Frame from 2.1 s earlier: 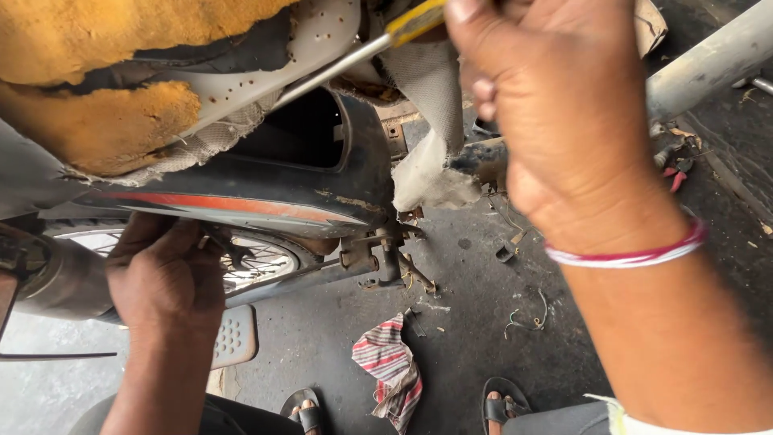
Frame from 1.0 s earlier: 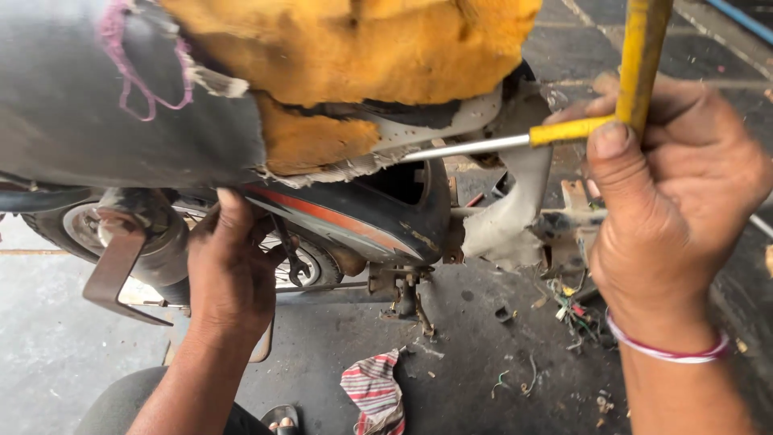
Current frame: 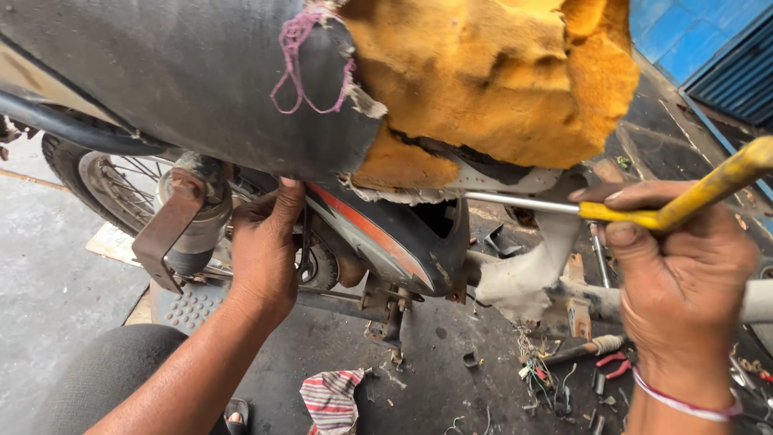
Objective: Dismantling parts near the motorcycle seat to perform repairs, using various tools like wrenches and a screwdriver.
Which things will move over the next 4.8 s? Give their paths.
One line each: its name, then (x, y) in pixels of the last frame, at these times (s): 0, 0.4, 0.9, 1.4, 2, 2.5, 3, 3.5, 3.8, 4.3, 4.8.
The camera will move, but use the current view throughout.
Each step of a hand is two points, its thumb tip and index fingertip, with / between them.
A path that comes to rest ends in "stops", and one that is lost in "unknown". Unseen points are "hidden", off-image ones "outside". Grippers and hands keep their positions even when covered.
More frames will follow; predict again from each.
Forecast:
yellow T-handle socket wrench: (594, 211) (597, 219) (585, 207) (580, 204) (595, 207) (575, 210) (598, 185) (604, 175) (610, 186) (631, 196) (658, 118)
left hand: (289, 179)/(319, 191) (292, 180)/(322, 194) (291, 179)/(327, 204) (287, 178)/(324, 208) (300, 218)/(309, 192) (290, 218)/(310, 220) (298, 209)/(307, 209) (302, 206)/(319, 198) (308, 206)/(322, 200) (315, 204)/(326, 222) (314, 208)/(336, 213)
right hand: (614, 223)/(637, 206) (598, 216)/(619, 219) (604, 203)/(601, 194) (589, 202)/(604, 188) (701, 194)/(658, 202) (679, 224)/(629, 218) (643, 138)/(603, 103) (626, 155)/(586, 133) (619, 149)/(590, 152) (609, 173)/(589, 173) (645, 131)/(678, 98)

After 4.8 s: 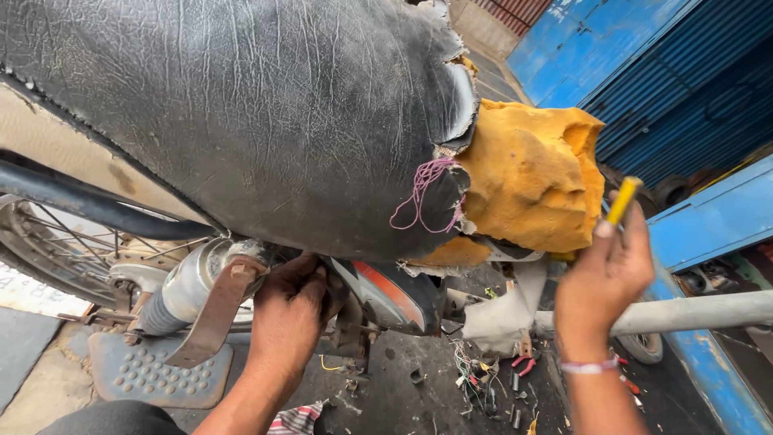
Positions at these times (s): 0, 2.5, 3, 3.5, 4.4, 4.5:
yellow T-handle socket wrench: (614, 217) hidden hidden (557, 261) (561, 265) (559, 270)

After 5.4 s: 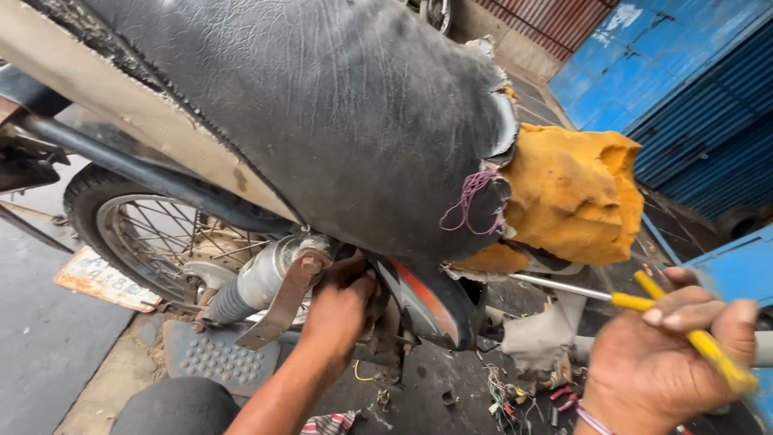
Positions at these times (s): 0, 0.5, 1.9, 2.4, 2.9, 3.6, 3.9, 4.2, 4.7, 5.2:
left hand: (374, 276)/(383, 277) (373, 272)/(386, 266) (382, 280)/(392, 284) (379, 273)/(394, 272) (379, 271)/(391, 278) (385, 275)/(397, 280) (381, 268)/(395, 273) (383, 271)/(393, 280) (385, 272)/(398, 277) (387, 272)/(387, 249)
right hand: (746, 307)/(703, 267) (678, 287)/(653, 275) (603, 313)/(603, 295) (632, 294)/(638, 271) (658, 281)/(626, 269) (606, 305)/(608, 277) (602, 312)/(615, 289) (616, 312)/(600, 292) (626, 307)/(613, 282) (677, 283)/(650, 263)

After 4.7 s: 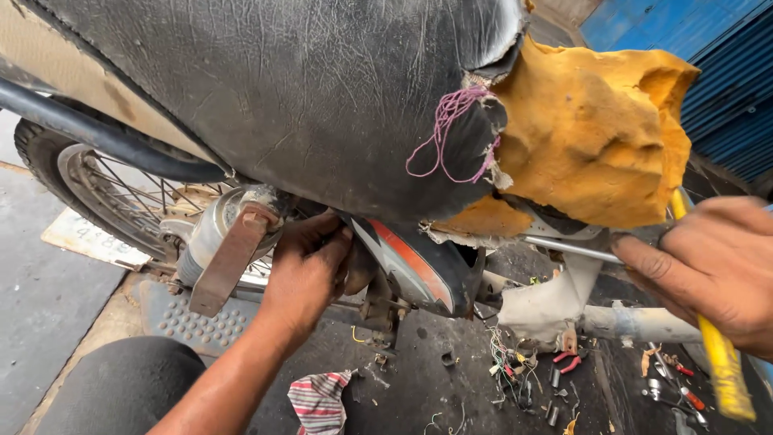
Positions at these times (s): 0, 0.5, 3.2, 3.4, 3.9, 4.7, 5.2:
yellow T-handle socket wrench: (652, 266) (636, 267) (666, 264) (667, 264) (656, 273) (687, 285) (685, 286)
left hand: (349, 232)/(365, 237) (355, 232)/(358, 206) (363, 240)/(350, 201) (358, 240)/(355, 202) (350, 237)/(362, 219) (352, 239)/(359, 249) (350, 251)/(355, 258)
right hand: (635, 276)/(622, 247) (703, 249)/(672, 225) (702, 261)/(666, 243) (708, 279)/(685, 256) (687, 273)/(668, 251) outside/(718, 255) outside

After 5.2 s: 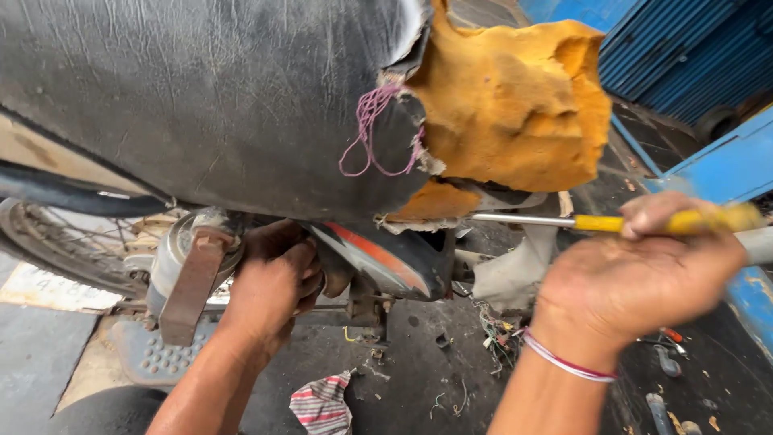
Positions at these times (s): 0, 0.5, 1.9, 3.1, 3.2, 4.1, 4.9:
left hand: (314, 246)/(320, 252) (318, 239)/(331, 242) (322, 245)/(337, 229) (306, 252)/(309, 225) (307, 252)/(308, 227) (312, 251)/(317, 248) (324, 251)/(334, 249)
right hand: (721, 231)/(665, 236) (694, 212)/(695, 221) (625, 191)/(615, 188) outside/(704, 223) (752, 221)/(709, 221) (737, 228)/(676, 241) (644, 189)/(653, 215)

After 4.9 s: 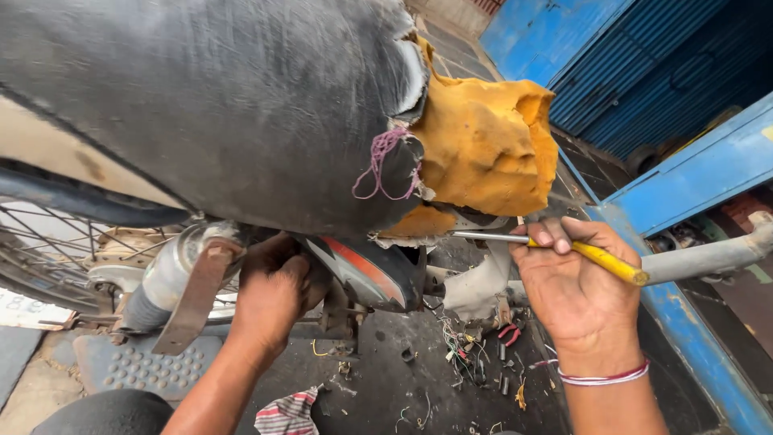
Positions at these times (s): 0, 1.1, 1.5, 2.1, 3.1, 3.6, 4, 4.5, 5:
yellow T-handle socket wrench: (543, 242) (539, 249) (556, 252) (545, 252) (539, 242) (536, 241) (534, 240) (532, 240) (545, 256)
left hand: (305, 262)/(315, 261) (312, 262)/(321, 259) (296, 263)/(306, 242) (303, 269)/(287, 233) (280, 227)/(283, 239) (275, 227)/(272, 227) (286, 234)/(298, 246) (284, 223)/(303, 224) (278, 251)/(290, 235)
right hand: (575, 216)/(581, 237) (549, 229)/(550, 249) (570, 222)/(589, 246) (585, 213)/(595, 220) (659, 252)/(604, 248) unknown

